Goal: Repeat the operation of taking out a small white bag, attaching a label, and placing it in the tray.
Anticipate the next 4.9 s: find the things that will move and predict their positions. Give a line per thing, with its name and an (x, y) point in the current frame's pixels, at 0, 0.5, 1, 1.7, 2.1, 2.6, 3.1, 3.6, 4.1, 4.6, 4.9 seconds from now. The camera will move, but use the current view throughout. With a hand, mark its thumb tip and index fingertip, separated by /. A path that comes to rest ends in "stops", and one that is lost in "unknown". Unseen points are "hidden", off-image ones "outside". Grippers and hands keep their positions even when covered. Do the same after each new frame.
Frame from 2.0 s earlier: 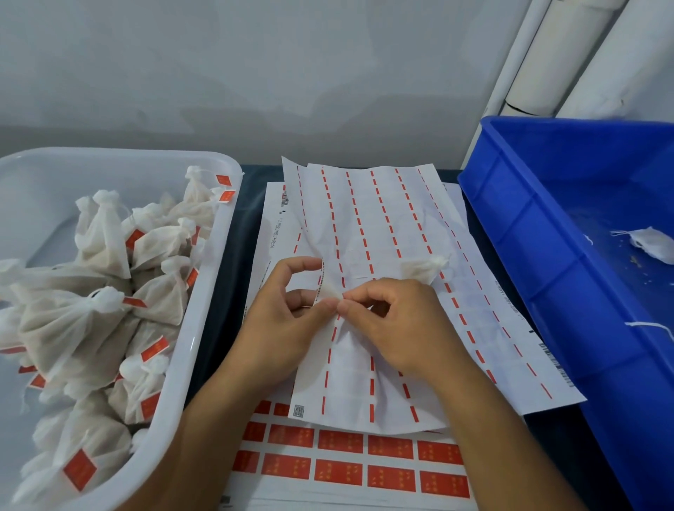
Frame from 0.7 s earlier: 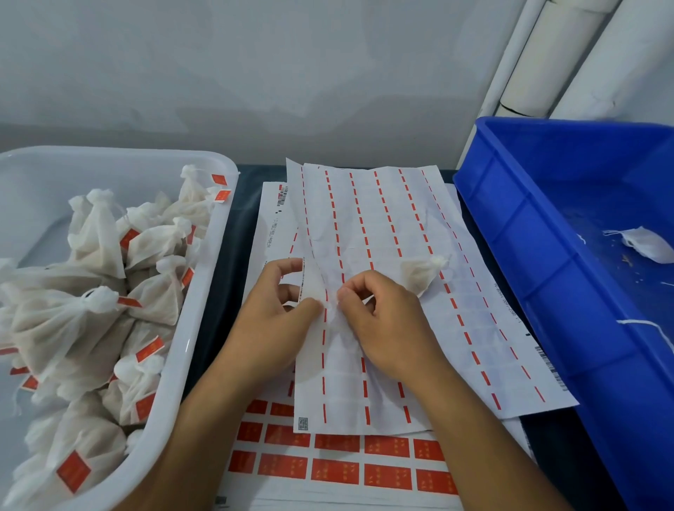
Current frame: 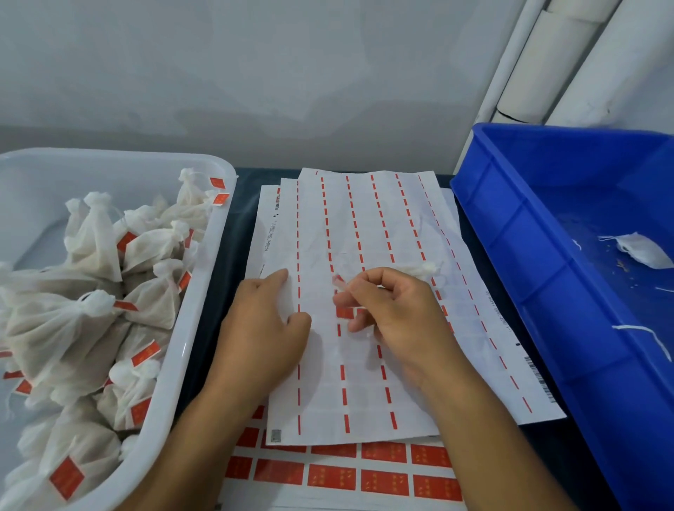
small white drawstring bag: (423, 271) (433, 272) (441, 272) (370, 324) (337, 344) (330, 346) (330, 355) stops
red sticker label: (339, 282) (408, 237) (513, 223) (429, 233) (402, 248) (383, 254) (345, 301) (344, 297) (342, 302) (343, 301) (336, 296)
left hand: (300, 305)/(280, 260) (339, 299)/(322, 249) (444, 272)/(427, 239) (365, 286)/(380, 288) (356, 296)/(339, 279) (341, 293)/(348, 265) (348, 314)/(360, 281) (347, 298)/(363, 286) (346, 304)/(365, 290) (346, 295)/(345, 248) (344, 290)/(343, 248)
right hand: (353, 274)/(345, 283) (406, 243)/(409, 247) (492, 229)/(514, 233) (420, 240)/(437, 228) (406, 244)/(400, 240) (385, 265)/(381, 265) (351, 308)/(389, 291) (350, 307)/(395, 293) (348, 313)/(399, 300) (351, 293)/(354, 272) (348, 288)/(349, 284)

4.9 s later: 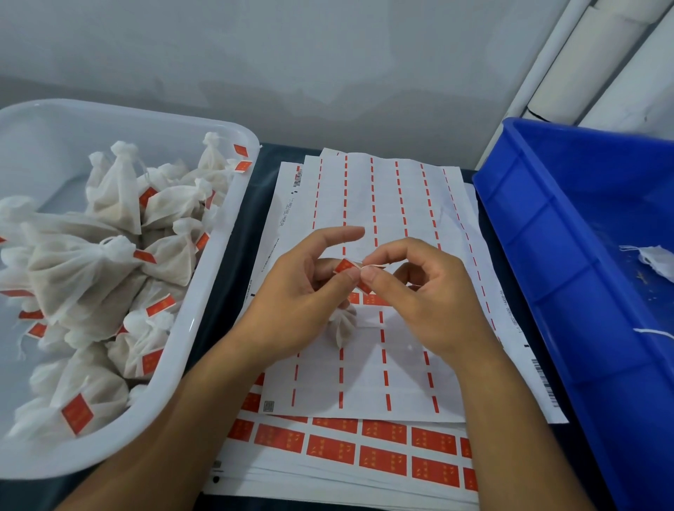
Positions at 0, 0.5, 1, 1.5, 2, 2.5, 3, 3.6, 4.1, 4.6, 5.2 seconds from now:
small white drawstring bag: (342, 325) (345, 298) (335, 283) (328, 284) (325, 287) (363, 286) (272, 166) (171, 167) stops
red sticker label: (352, 273) (368, 259) (371, 242) (367, 246) (357, 250) (372, 242) (265, 84) (173, 162) stops
left hand: (360, 268)/(363, 225) (386, 291)/(384, 250) (369, 261)/(363, 247) (363, 253)/(366, 247) (356, 249)/(361, 257) (375, 282)/(369, 255) (313, 243)/(259, 197) (339, 266)/(318, 227) (346, 278)/(326, 240) (350, 284)/(332, 243) (338, 296)/(329, 256)
right hand: (365, 265)/(367, 261) (382, 249)/(386, 245) (389, 238)/(395, 237) (378, 241)/(391, 236) (371, 243)/(357, 246) (379, 231)/(372, 232) (271, 53)/(265, 83) (220, 90)/(225, 87) (554, 125)/(546, 134) (617, 251)/(624, 245) (656, 274)/outside

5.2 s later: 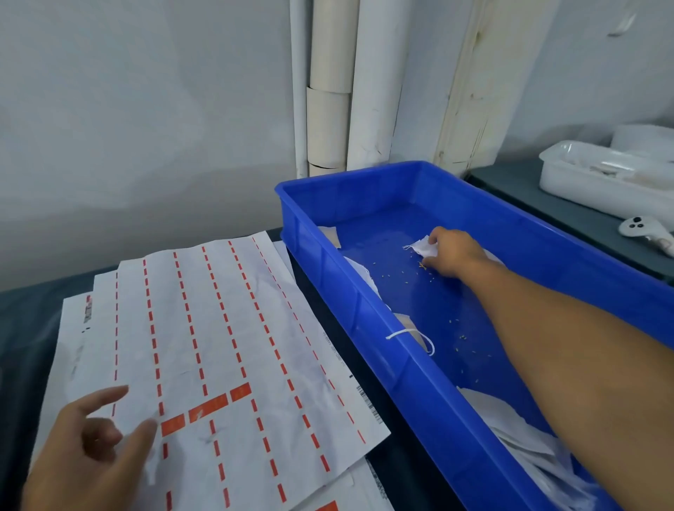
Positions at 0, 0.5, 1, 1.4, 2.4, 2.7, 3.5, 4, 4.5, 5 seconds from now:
small white drawstring bag: (427, 247) (432, 237) (280, 147) outside (127, 430) (97, 430) (107, 436) (111, 446) (138, 436) (139, 433)
left hand: (162, 428)/(131, 393) (162, 421)/(130, 392) (149, 405)/(117, 382) (21, 398)/(44, 380) (126, 399)/(137, 404) (91, 398)/(106, 402) (132, 401)/(150, 403) (149, 410)/(165, 415) (162, 424)/(176, 436) (178, 427)/(164, 399)
right hand: (426, 261)/(434, 241) (447, 223)/(445, 234) (292, 96)/(294, 126) outside/(37, 286) (140, 382)/(134, 379) (129, 389)/(128, 383) (113, 393)/(129, 397) (125, 405)/(130, 412) (154, 353)/(153, 367) (161, 348)/(150, 364)

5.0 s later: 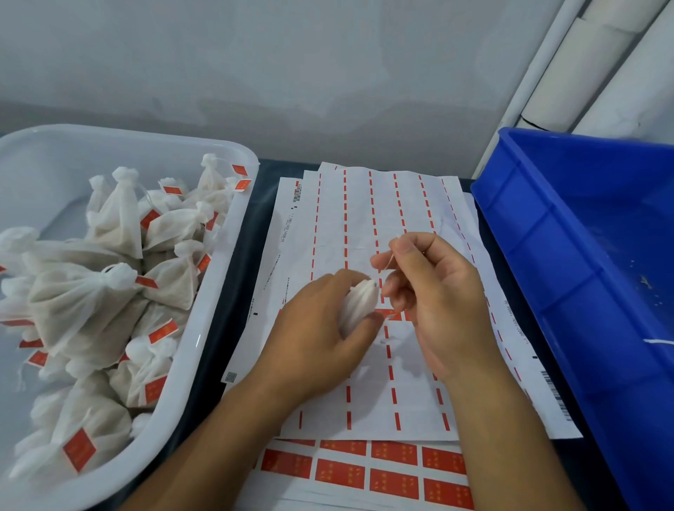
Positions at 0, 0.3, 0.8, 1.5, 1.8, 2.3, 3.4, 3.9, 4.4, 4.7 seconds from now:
small white drawstring bag: (359, 305) (376, 307) (320, 257) (346, 274) (346, 307) (363, 305) (379, 306) (381, 304) (370, 296) (369, 291)
left hand: (387, 316)/(376, 287) (365, 274)/(375, 293) (327, 268)/(356, 268) (358, 290)/(355, 320) (381, 304)/(372, 346) (340, 276)/(358, 322) (337, 287)/(365, 303) (365, 282)/(383, 298) (360, 270)/(365, 271) (351, 267)/(356, 272)
right hand: (399, 241)/(387, 250) (406, 241)/(391, 251) (350, 275)/(343, 280) (376, 262)/(369, 270) (351, 293)/(348, 295) (370, 275)/(362, 266) (359, 303)/(349, 291) (374, 270)/(366, 276) (372, 258)/(361, 265) (373, 259)/(353, 267)

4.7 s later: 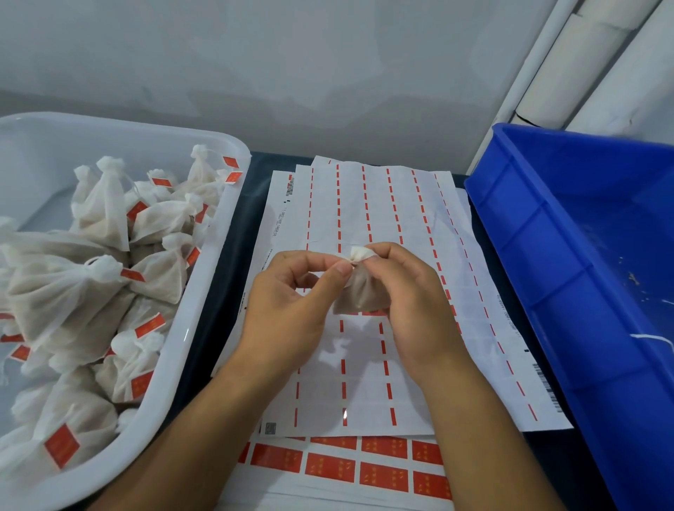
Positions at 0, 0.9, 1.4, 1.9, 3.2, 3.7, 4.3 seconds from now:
small white drawstring bag: (361, 287) (363, 290) (349, 288) (332, 287) (381, 271) (389, 269) (388, 272)
white backing sheet with red stickers: (381, 289) (381, 289) (381, 289) (381, 289) (381, 289) (395, 292) (386, 294)
left hand: (343, 262)/(348, 267) (340, 270)/(351, 263) (325, 255)/(331, 266) (290, 243)/(307, 251) (328, 281)/(289, 231) (343, 300)/(311, 252) (345, 291)/(319, 257)
right hand: (365, 254)/(345, 262) (358, 254)/(339, 261) (350, 253)/(344, 266) (313, 291)/(340, 286) (384, 260)/(399, 251) (383, 265)/(394, 264) (347, 297)/(348, 285)

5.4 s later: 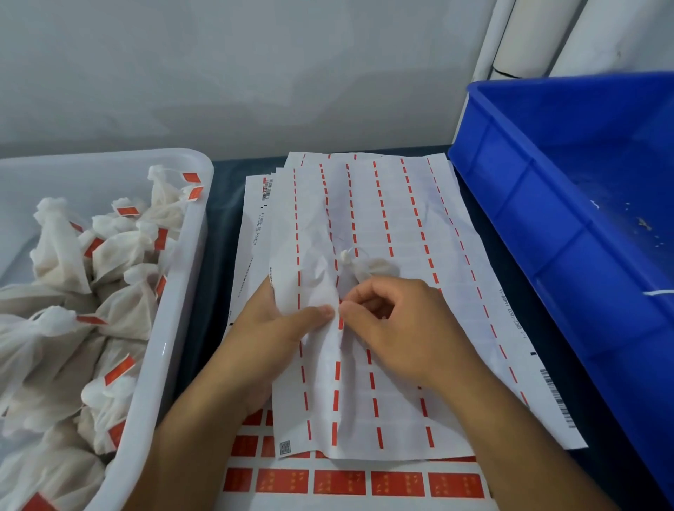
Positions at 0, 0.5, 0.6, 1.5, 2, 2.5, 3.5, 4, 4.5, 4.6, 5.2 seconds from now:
left hand: (332, 302)/(314, 271) (335, 305)/(320, 271) (335, 306)/(319, 271) (328, 306)/(313, 271) (334, 299)/(315, 274) (332, 299)/(317, 273) (337, 313)/(325, 279) (342, 306)/(326, 270) (339, 302)/(311, 271) stops
right hand: (338, 300)/(341, 305) (347, 292)/(346, 307) (351, 290)/(348, 305) (345, 293)/(345, 307) (337, 308)/(335, 296) (338, 300)/(339, 299) (337, 310)/(337, 298) (340, 306)/(342, 312) (351, 290)/(353, 304) (349, 291)/(350, 301) (332, 308)/(332, 298)

